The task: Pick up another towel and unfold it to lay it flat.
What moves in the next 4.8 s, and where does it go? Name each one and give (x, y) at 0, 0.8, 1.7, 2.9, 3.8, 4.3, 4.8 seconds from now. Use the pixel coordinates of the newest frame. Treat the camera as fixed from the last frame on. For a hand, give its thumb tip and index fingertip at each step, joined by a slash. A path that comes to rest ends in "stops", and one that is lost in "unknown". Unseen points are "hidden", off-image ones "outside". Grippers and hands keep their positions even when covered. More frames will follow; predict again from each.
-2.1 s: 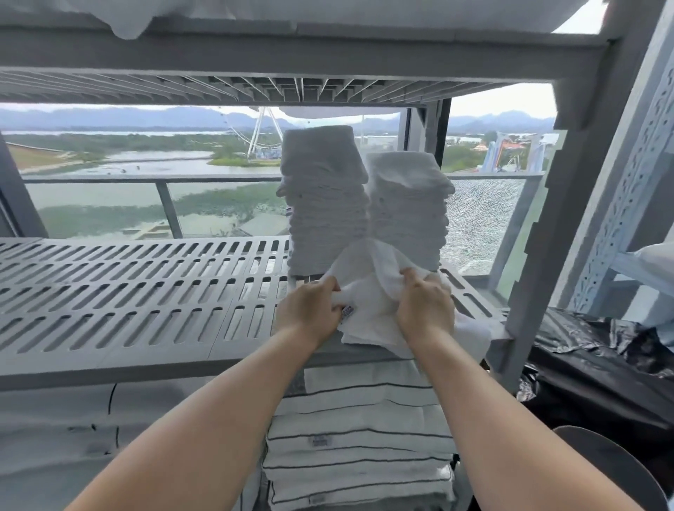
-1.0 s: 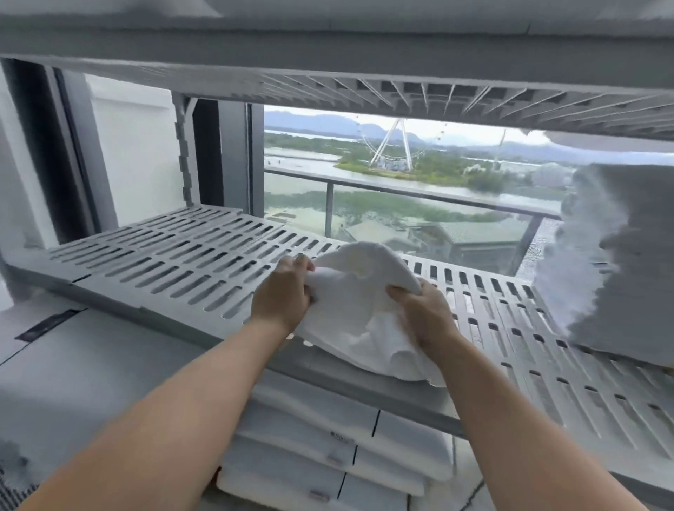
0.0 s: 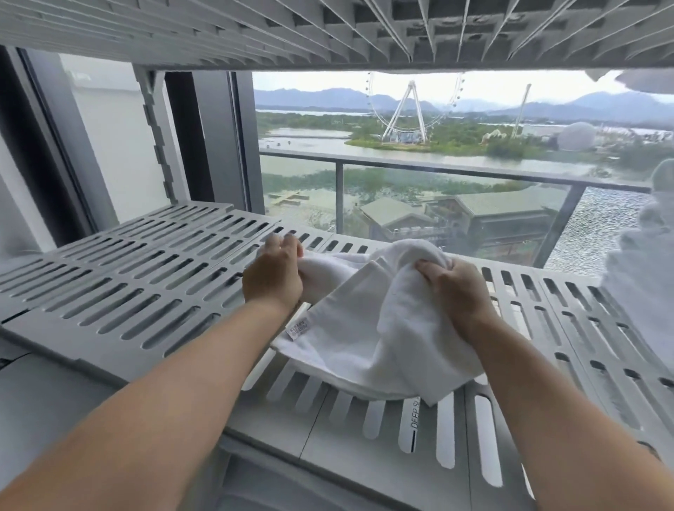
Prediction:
white hand towel: (371, 319) (374, 325) (375, 341) (359, 367) (394, 336) (397, 342) (394, 345)
left hand: (288, 267)/(294, 257) (350, 314)/(336, 316) (364, 316)/(368, 299) (315, 307)/(308, 306) (378, 264)/(368, 264) (377, 257)/(357, 250) (393, 264)/(383, 271)
right hand: (424, 263)/(421, 276) (444, 285)/(452, 288) (387, 327)/(406, 312) (437, 298)/(428, 310) (448, 280)/(441, 270) (524, 271)/(512, 264) (448, 282)/(467, 273)

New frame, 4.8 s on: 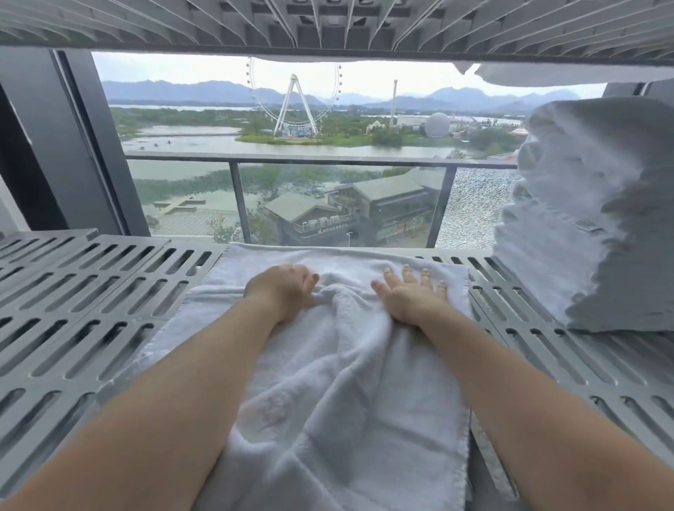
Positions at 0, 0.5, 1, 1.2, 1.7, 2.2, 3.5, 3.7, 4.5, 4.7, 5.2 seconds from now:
white hand towel: (332, 358) (335, 339) (335, 353) (329, 353) (306, 373) (314, 377) (372, 447) (378, 445) (433, 416) (363, 385) (376, 436)
left hand: (315, 273)/(306, 281) (315, 274)/(293, 258) (305, 272)/(289, 275) (304, 311)/(293, 320) (280, 421)/(285, 393) (213, 434)/(210, 438) outside outside (322, 324)/(340, 312) (351, 424)/(366, 420) outside/(377, 501)
right hand: (373, 280)/(388, 266) (380, 258)/(381, 252) (366, 277)/(375, 280) (357, 338)/(375, 347) (370, 469)/(384, 429) (459, 453)/(453, 440) outside/(552, 505) outside (602, 341)/(570, 332) (575, 436)/(544, 439) outside

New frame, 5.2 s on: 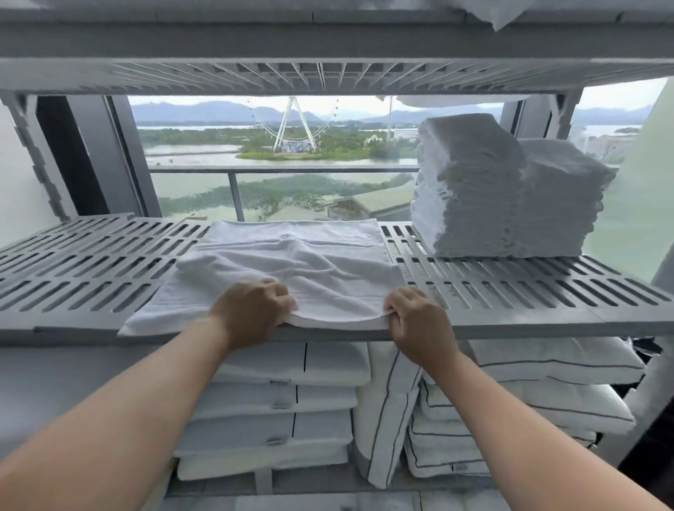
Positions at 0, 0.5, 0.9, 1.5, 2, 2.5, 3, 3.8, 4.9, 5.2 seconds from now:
white hand towel: (286, 269) (296, 273) (295, 271) (291, 257) (288, 272) (292, 273) (290, 272) (265, 268) (238, 275) (240, 275)
left hand: (275, 307)/(291, 307) (217, 258)/(232, 254) (192, 304)/(199, 307) (302, 267)/(323, 265) (300, 314)/(325, 304) (326, 322)/(330, 307) (328, 312)/(314, 317) (162, 320)/(165, 322) (115, 329)/(130, 322) (120, 335)/(126, 333)
right hand: (397, 309)/(392, 314) (406, 319)/(397, 319) (398, 324)/(395, 318) (409, 273)/(394, 268) (406, 319)/(389, 307) (410, 328)/(393, 308) (361, 325)/(367, 314) (236, 312)/(243, 299) (207, 328)/(209, 319) (213, 330)/(213, 319)

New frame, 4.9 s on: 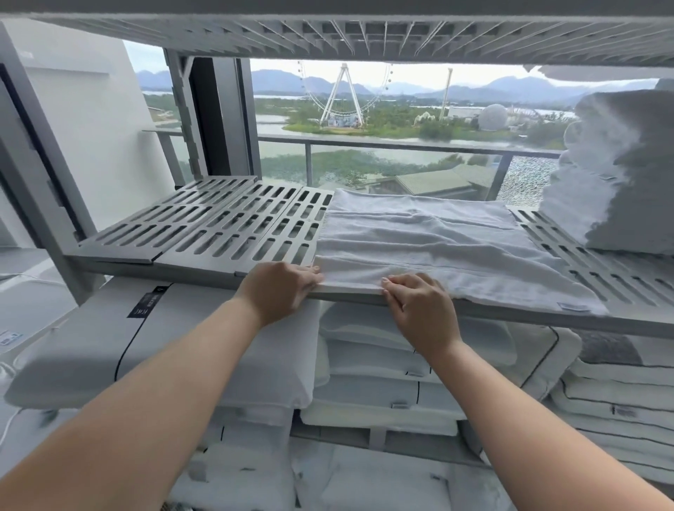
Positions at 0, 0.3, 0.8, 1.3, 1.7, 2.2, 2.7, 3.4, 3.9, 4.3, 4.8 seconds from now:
white hand towel: (427, 244) (425, 245) (423, 243) (425, 244) (416, 242) (411, 225) (404, 217) (402, 215) (411, 193) (417, 186) (411, 220)
left hand: (311, 282)/(321, 277) (315, 288)/(318, 287) (324, 253)/(330, 251) (379, 261)/(364, 238) (376, 257)/(377, 264) (375, 210)/(374, 216) (350, 187)/(351, 192) (341, 191)/(343, 195) (335, 176)/(346, 169) (340, 163)/(345, 167) (338, 196)/(344, 197)
right hand: (389, 291)/(386, 284) (392, 294)/(388, 284) (504, 305)/(495, 278) (604, 314)/(591, 306) (547, 263)/(536, 262) (485, 220)/(471, 222) (492, 204)/(480, 198) (491, 207)/(486, 209) (521, 185)/(519, 171) (529, 191)/(525, 173) (512, 224)/(501, 226)

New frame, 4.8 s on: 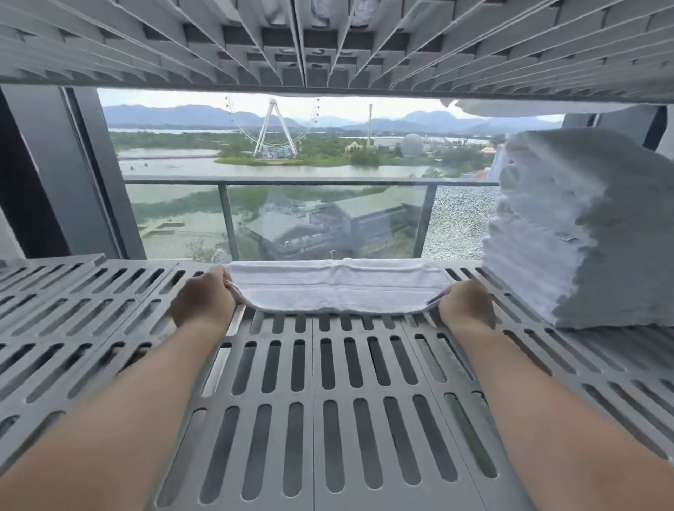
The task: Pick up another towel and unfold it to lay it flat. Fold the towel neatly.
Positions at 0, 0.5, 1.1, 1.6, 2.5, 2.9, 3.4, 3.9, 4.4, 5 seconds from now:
white hand towel: (337, 286) (336, 287) (338, 312) (339, 335) (342, 355) (342, 355) (342, 355) (342, 355) (338, 337) (348, 357)
left hand: (216, 286)/(227, 284) (193, 317)/(205, 321) (138, 426)/(143, 417) outside/(71, 510) (229, 444)/(249, 435) (360, 334)/(350, 316) (323, 285)/(323, 287) (310, 261)/(310, 265) (293, 264)/(297, 259) (283, 262)/(285, 270)
right hand: (461, 302)/(447, 302) (479, 319)/(464, 315) (542, 387)/(522, 385) (622, 507)/(578, 483) (510, 469)/(487, 453) (427, 324)/(420, 327) (400, 280)/(392, 288) (380, 256)/(375, 255) (386, 269)/(379, 269) (395, 270)/(398, 271)

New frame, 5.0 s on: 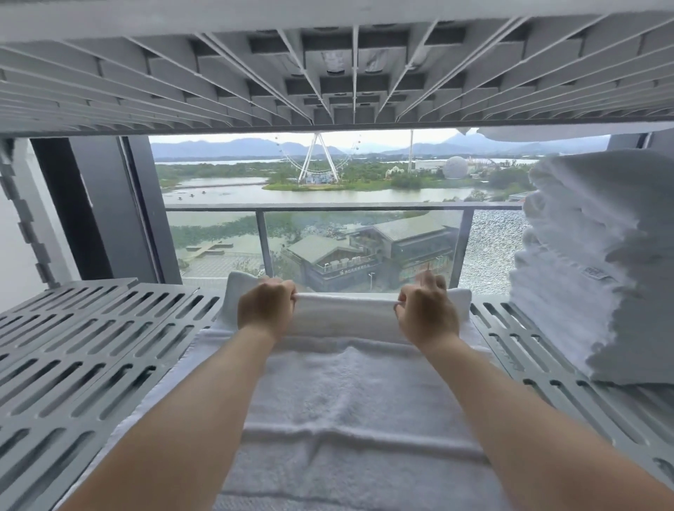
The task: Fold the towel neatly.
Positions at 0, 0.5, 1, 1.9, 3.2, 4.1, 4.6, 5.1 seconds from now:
white hand towel: (345, 395) (336, 454) (321, 455) (315, 458) (313, 457) outside (315, 420) (336, 383)
left hand: (286, 292)/(289, 300) (268, 323)/(270, 327) (253, 395)/(262, 398) (215, 406)/(241, 404) (252, 440)/(263, 417) outside (215, 356)/(232, 348) (272, 344)/(286, 338)
right hand: (402, 303)/(407, 305) (409, 331)/(417, 328) (426, 406)/(430, 405) (431, 428)/(431, 436) (366, 459)/(388, 424) outside (462, 367)/(443, 346) (417, 346)/(408, 349)

